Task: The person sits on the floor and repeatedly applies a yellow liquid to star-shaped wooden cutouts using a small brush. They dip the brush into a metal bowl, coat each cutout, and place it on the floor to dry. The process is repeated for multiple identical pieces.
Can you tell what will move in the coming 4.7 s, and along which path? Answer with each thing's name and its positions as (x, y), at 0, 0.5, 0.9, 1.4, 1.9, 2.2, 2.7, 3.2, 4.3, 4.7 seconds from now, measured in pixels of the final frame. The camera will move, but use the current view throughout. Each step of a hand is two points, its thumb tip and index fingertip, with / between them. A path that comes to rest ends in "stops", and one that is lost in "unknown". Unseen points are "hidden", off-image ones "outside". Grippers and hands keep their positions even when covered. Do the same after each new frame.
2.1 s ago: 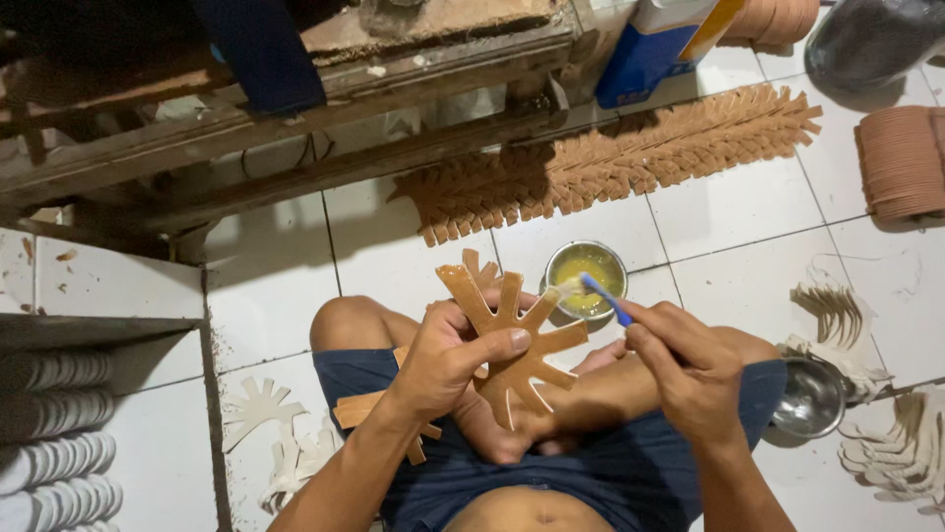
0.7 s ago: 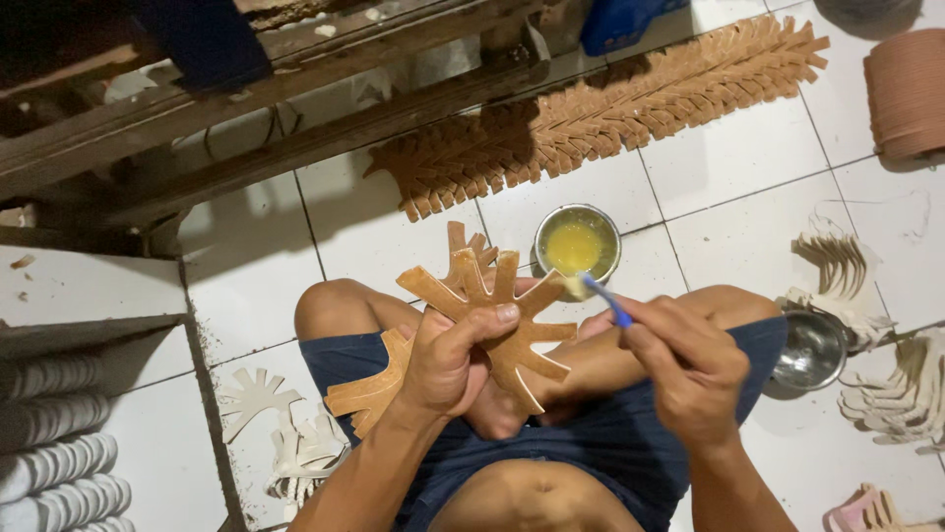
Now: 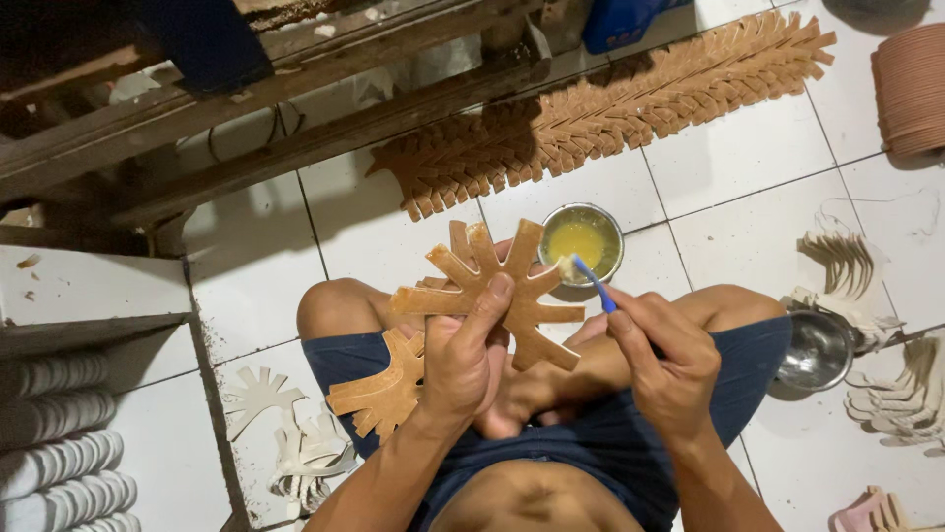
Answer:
blue toothbrush: (600, 290) (660, 303) (607, 270) (582, 253) (701, 255) (602, 264) (631, 286) (615, 281) (611, 253) (600, 254)
tan star-shaped cutout: (499, 300) (474, 277) (477, 275) (453, 269) (489, 248) (498, 250) (481, 249) (475, 246) (381, 199) (390, 182)
left hand: (498, 285)/(512, 246) (488, 278)/(477, 225) (492, 275)/(482, 228) (459, 274)/(474, 253) (512, 263)/(514, 241) (521, 267)/(523, 239) (514, 262)/(521, 239) (507, 258)/(525, 243) (371, 194)/(378, 202) (372, 196)/(384, 192)
right hand: (615, 315)/(613, 287) (681, 323)/(673, 300) (623, 300)/(618, 270) (593, 260)/(592, 251) (716, 284)/(711, 264) (623, 288)/(619, 262) (653, 310)/(648, 285) (629, 307)/(622, 280) (618, 273)/(615, 262) (608, 274)/(606, 262)

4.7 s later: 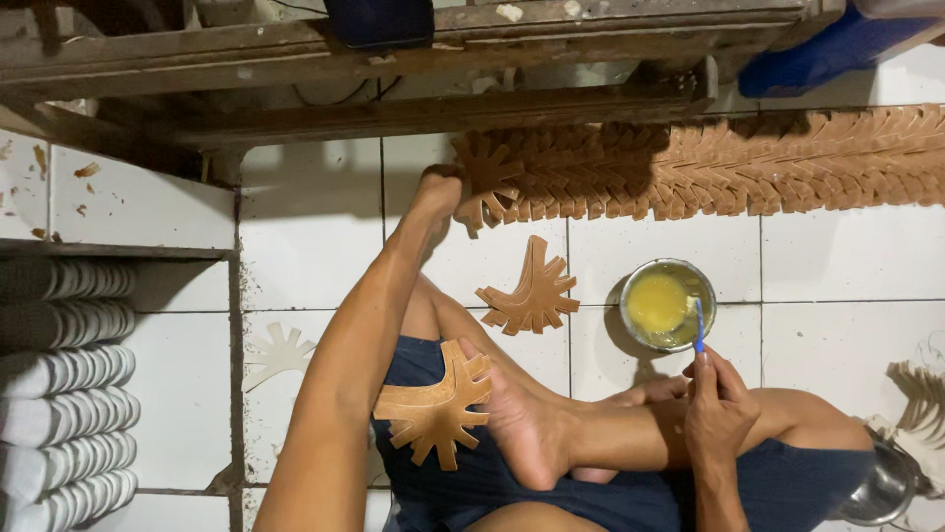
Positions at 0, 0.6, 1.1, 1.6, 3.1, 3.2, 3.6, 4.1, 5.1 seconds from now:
blue toothbrush: (698, 332) (694, 331) (698, 327) (676, 311) (726, 430) (744, 445) (736, 450) (848, 393) (860, 425)
tan star-shaped cutout: (532, 293) (532, 293) (532, 293) (544, 289) (564, 406) (601, 437) (628, 463) (635, 411) (628, 390)
left hand: (459, 186)/(471, 183) (480, 158)/(482, 168) (450, 189)/(452, 182) (550, 301)/(536, 284) (577, 424)/(570, 416) (619, 448)/(621, 424) (659, 479)/(673, 427) (656, 464)/(666, 412) (668, 433)/(680, 403)
right hand: (702, 358)/(701, 342) (699, 356)/(695, 341) (701, 355)/(700, 340) (689, 329)/(690, 317) (748, 466)/(750, 434) (758, 480)/(767, 450) (763, 477)/(767, 445) (847, 430)/(837, 403) (873, 464)/(878, 432)

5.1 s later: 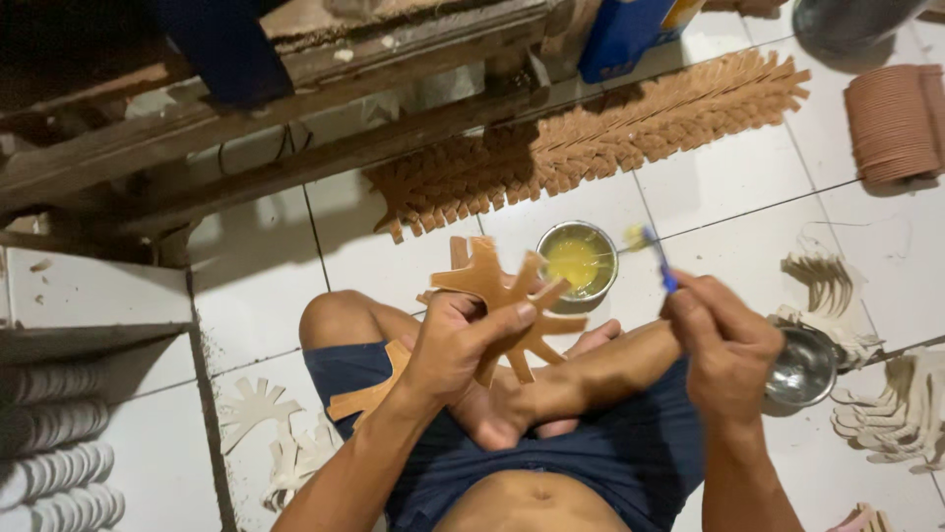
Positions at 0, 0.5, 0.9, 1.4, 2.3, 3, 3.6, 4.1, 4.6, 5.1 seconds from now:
blue toothbrush: (663, 266) (636, 245) (590, 295) (603, 304) (598, 292) (598, 299) (655, 288) (604, 290) (625, 290) (595, 284)
tan star-shaped cutout: (508, 303) (471, 293) (491, 304) (493, 305) (487, 293) (486, 277) (486, 275) (470, 258) (475, 255) (481, 257)
left hand: (523, 310)/(535, 291) (494, 315)/(508, 288) (520, 315)/(529, 286) (526, 318)/(532, 287) (511, 290)/(525, 267) (508, 264)/(511, 242) (502, 262)/(521, 249) (486, 252)/(497, 264) (490, 258)/(505, 250) (505, 267)/(507, 256)
right hand: (680, 291)/(674, 266) (656, 273)/(652, 245) (619, 323)/(609, 294) (631, 322)/(625, 294) (619, 326)/(613, 297) (620, 326)/(617, 301) (615, 315)/(611, 307) (614, 313)/(611, 287) (642, 309)/(640, 289) (562, 309)/(562, 307)

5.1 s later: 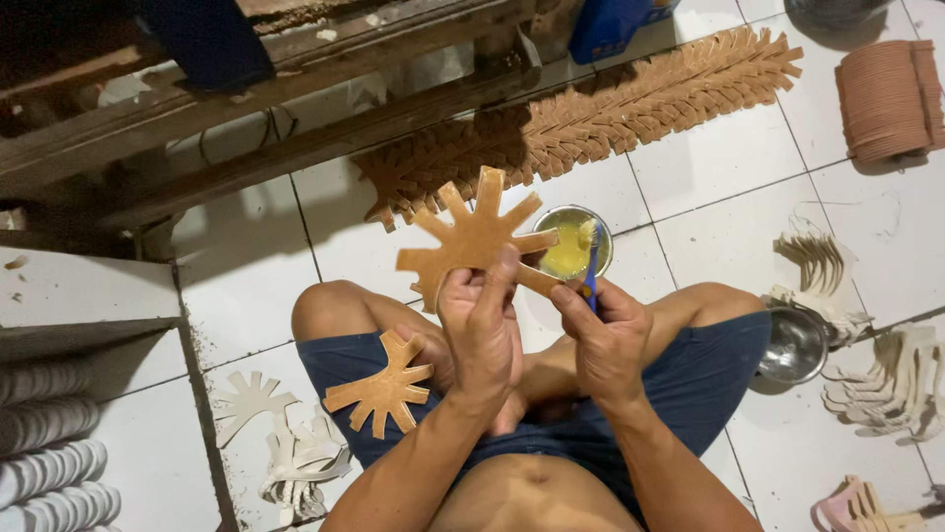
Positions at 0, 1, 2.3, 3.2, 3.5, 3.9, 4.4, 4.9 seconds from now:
blue toothbrush: (592, 269) (590, 250) (611, 256) (647, 246) (635, 245) (629, 244) (623, 246) (612, 248)
tan star-shaped cutout: (475, 244) (460, 244) (497, 215) (359, 213) (365, 188) (371, 186) stops
left hand: (501, 253)/(502, 243) (469, 252)/(480, 252) (529, 226)/(518, 204) (340, 201)/(346, 210) (345, 188)/(356, 189) (349, 185)/(360, 186) (348, 181)/(362, 181) (314, 237)/(317, 226)
right hand: (559, 295)/(559, 293) (598, 262)/(601, 260) (626, 286)/(623, 262) (649, 268)/(647, 258) (638, 264)/(637, 257) (634, 264)/(633, 260) (631, 266)/(631, 259) (623, 267)/(620, 255)

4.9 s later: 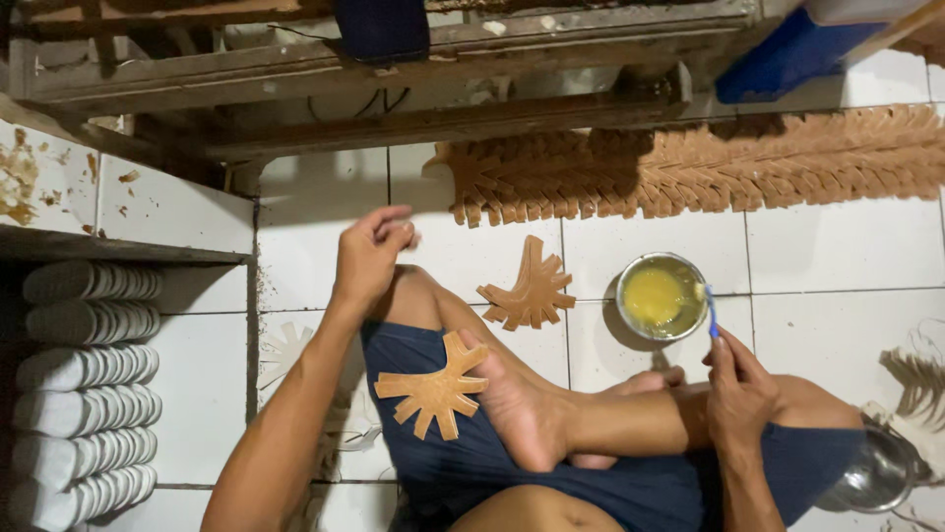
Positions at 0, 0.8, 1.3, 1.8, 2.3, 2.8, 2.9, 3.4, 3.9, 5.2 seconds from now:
blue toothbrush: (712, 318) (673, 308) outside (740, 381) (735, 386) (761, 406) (740, 395) (841, 368) (733, 401) (911, 388)
tan star-shaped cutout: (530, 290) (540, 282) (566, 311) (620, 419) (619, 424) (629, 399) (630, 400) (634, 386) (620, 392) (596, 382)
left hand: (409, 225)/(412, 213) (557, 298)/(542, 277) (574, 305)/(577, 305) (668, 414)/(689, 359) (665, 424)/(687, 372) (661, 406)/(678, 375) (663, 404)/(680, 373) (650, 408)/(662, 364) (648, 401)/(671, 380) (644, 424)/(647, 378)
right hand: (719, 343)/(718, 328) (678, 320)/(679, 313) outside (759, 412)/(764, 384) (766, 416)/(770, 387) (779, 438)/(785, 413) (759, 427)/(765, 400) (852, 404)/(854, 376) (755, 437)/(754, 407) (892, 413)/(882, 393)

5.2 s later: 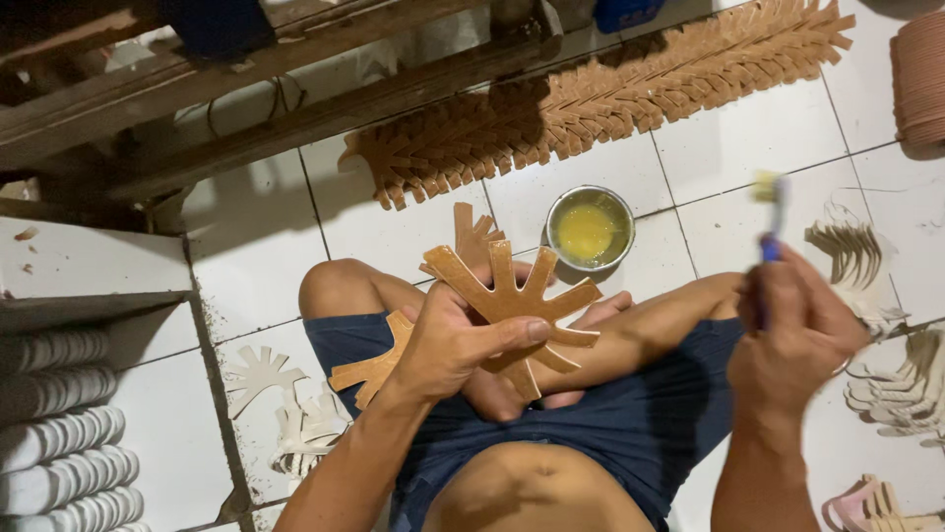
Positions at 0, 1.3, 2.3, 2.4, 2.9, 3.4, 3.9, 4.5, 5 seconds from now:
blue toothbrush: (774, 233) (678, 278) (692, 243) (736, 253) (637, 265) (641, 274) (607, 270) (601, 236) (734, 227)
tan star-shaped cutout: (512, 310) (505, 288) (506, 285) (494, 275) (494, 267) (495, 266) (472, 248) (437, 231) (451, 220)
left hand: (539, 327)/(541, 287) (518, 273)/(523, 238) (510, 275)/(512, 234) (510, 275)/(501, 222) (519, 263)/(503, 209) (539, 274)/(544, 235) (509, 248)/(518, 224) (454, 244)/(462, 229) (487, 226)/(486, 207)
right hand: (764, 261)/(754, 246) (703, 304)/(694, 283) (710, 273)/(700, 258) (735, 282)/(721, 264) (669, 296)/(670, 272) (616, 308)/(611, 293) (623, 305)/(617, 278) (610, 248)/(611, 236) (749, 251)/(750, 233)

